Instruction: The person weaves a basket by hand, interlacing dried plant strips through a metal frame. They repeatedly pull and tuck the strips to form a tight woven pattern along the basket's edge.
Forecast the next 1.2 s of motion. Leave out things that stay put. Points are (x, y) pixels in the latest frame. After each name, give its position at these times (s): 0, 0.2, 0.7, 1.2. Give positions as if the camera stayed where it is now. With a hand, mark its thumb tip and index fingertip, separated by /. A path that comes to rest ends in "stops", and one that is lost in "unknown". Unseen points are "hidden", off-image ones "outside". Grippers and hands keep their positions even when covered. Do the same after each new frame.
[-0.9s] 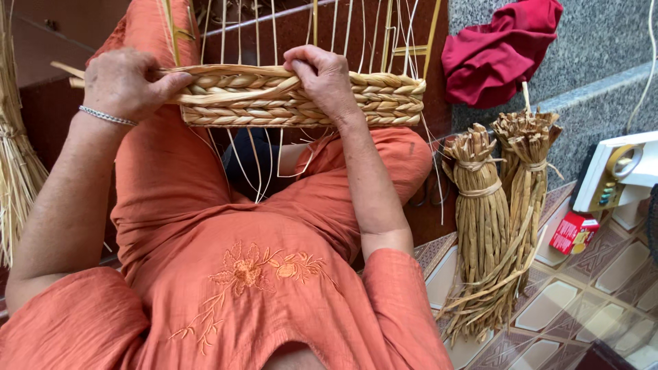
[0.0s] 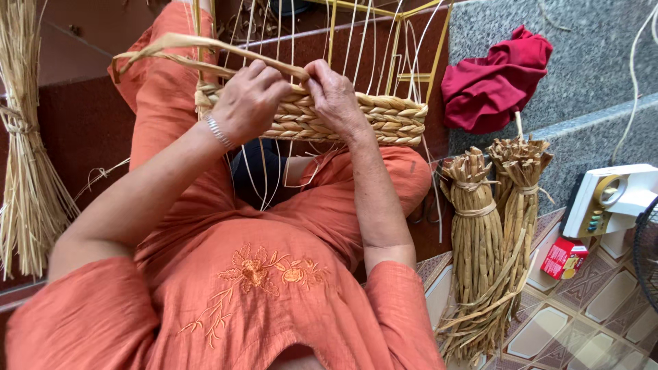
long dried plant strip: (206, 43) (219, 6) (215, 4) (158, 33)
left hand: (282, 89)/(286, 88) (291, 76)/(284, 72) (245, 42)/(263, 70) (252, 78)/(252, 40)
right hand: (309, 77)/(307, 75) (309, 76)/(308, 74) (305, 75)/(301, 73) (297, 86)/(294, 82)

